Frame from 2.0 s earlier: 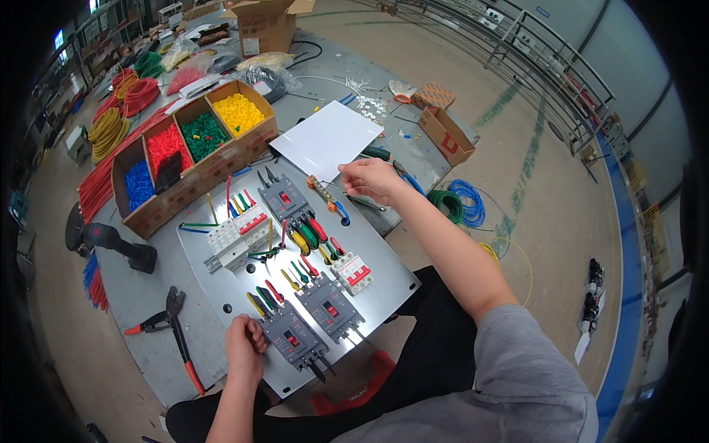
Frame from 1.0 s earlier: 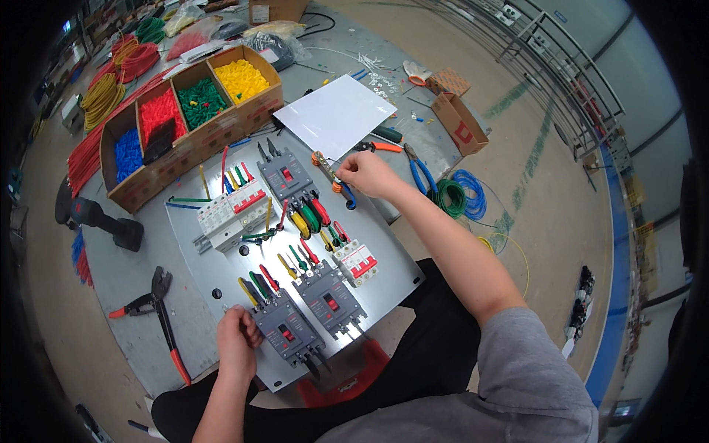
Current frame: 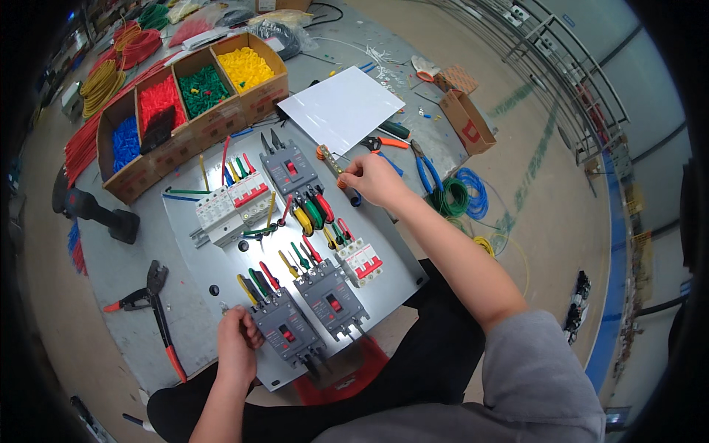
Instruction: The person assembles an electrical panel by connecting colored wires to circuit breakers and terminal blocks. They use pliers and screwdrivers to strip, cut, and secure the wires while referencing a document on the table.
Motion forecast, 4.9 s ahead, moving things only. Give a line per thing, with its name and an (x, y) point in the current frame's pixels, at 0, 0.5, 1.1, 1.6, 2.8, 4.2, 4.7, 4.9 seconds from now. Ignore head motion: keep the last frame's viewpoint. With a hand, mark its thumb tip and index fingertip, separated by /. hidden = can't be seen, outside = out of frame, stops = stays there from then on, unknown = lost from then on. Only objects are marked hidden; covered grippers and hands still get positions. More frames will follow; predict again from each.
short blue wire: (356, 196) (351, 193) (348, 175) (346, 173) hidden hidden hidden (352, 191)
left hand: (240, 306)/(244, 325) (227, 315)/(236, 340) (195, 322)/(206, 346) (189, 326)/(200, 343) (211, 298)/(212, 313) (180, 282)/(180, 293) (202, 276)/(198, 291) (234, 293)/(224, 294)
right hand: (343, 179)/(349, 181) (339, 188)/(350, 187) (344, 195)/(355, 192) (347, 194)/(358, 190) (345, 184)/(355, 178) (339, 182)/(348, 173) (336, 180)/(348, 175) (341, 174)/(342, 187)

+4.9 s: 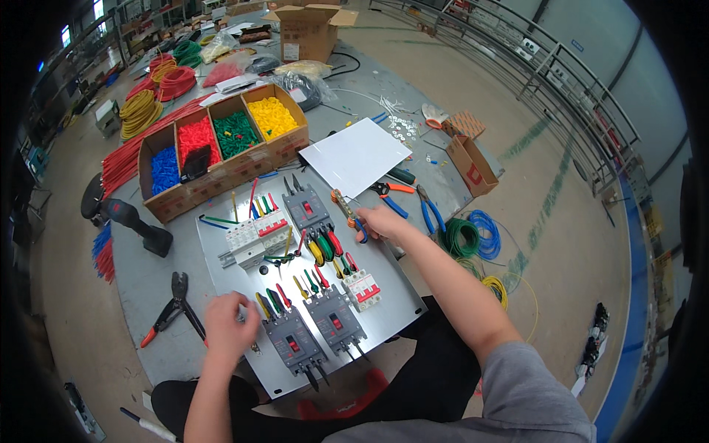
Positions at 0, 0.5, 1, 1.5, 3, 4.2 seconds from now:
left hand: (253, 306)/(245, 305) (339, 357)/(330, 329) stops
right hand: (355, 215)/(355, 226) (362, 222)/(361, 236) (359, 220)/(357, 235) (363, 220)/(360, 237) (366, 258)/(370, 251) (353, 218)/(357, 222)

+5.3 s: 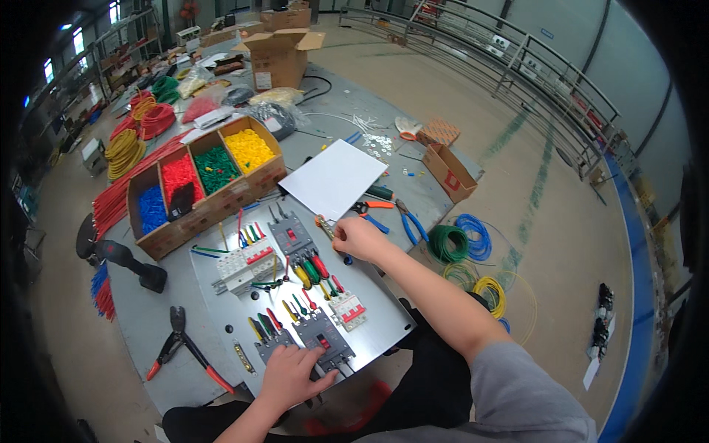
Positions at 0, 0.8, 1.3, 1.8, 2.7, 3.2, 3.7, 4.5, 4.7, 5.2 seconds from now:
small brass bolt: hidden hidden (290, 316) (338, 233) (336, 234) hidden hidden hidden hidden hidden
left hand: (334, 374)/(322, 354) (242, 334)/(282, 325) (246, 335)/(272, 316) (285, 340)/(280, 339) (285, 339)/(280, 341) (285, 340)/(280, 341) (285, 338)/(281, 338) (292, 335)/(287, 335) stops
right hand: (338, 243)/(341, 241) (286, 354)/(275, 350) (285, 309)/(286, 306) (340, 230)/(343, 234) (342, 234)/(344, 235) (340, 243)/(343, 238) (343, 242)/(344, 240) (351, 238)/(349, 234) stops

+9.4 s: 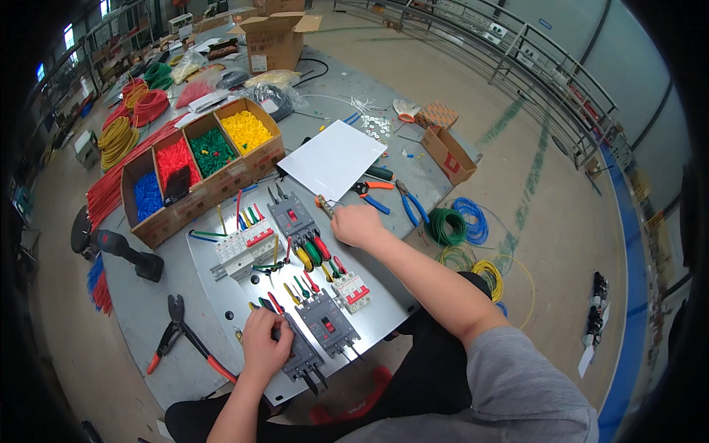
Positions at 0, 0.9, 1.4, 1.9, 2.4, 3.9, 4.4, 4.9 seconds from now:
small silver open-end wrench: hidden (374, 224) (371, 217) (350, 206) (346, 211) (350, 219) (346, 212) (344, 211)
right hand: (335, 219)/(346, 225) (374, 237)/(383, 234) (376, 226)/(381, 219) (354, 206)/(351, 207) (345, 210)/(347, 211) (351, 225)/(357, 228) (348, 209)/(352, 216) (344, 210)/(344, 212)

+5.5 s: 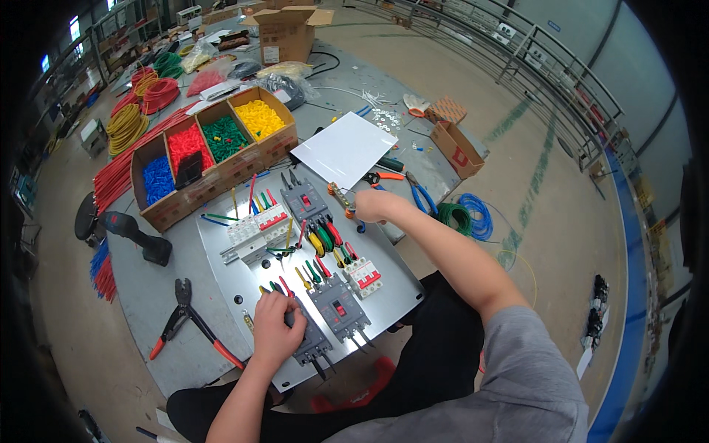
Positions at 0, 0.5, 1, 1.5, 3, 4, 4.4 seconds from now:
small silver open-end wrench: (356, 206) (362, 200) (361, 205) (358, 199) (375, 196) (368, 199) (365, 200)
right hand: (367, 211)/(369, 214) (362, 199)/(365, 205) (366, 205)/(370, 211) (365, 208)/(367, 210) (376, 198)/(372, 195) (369, 225)/(371, 224) (371, 202)/(366, 196)

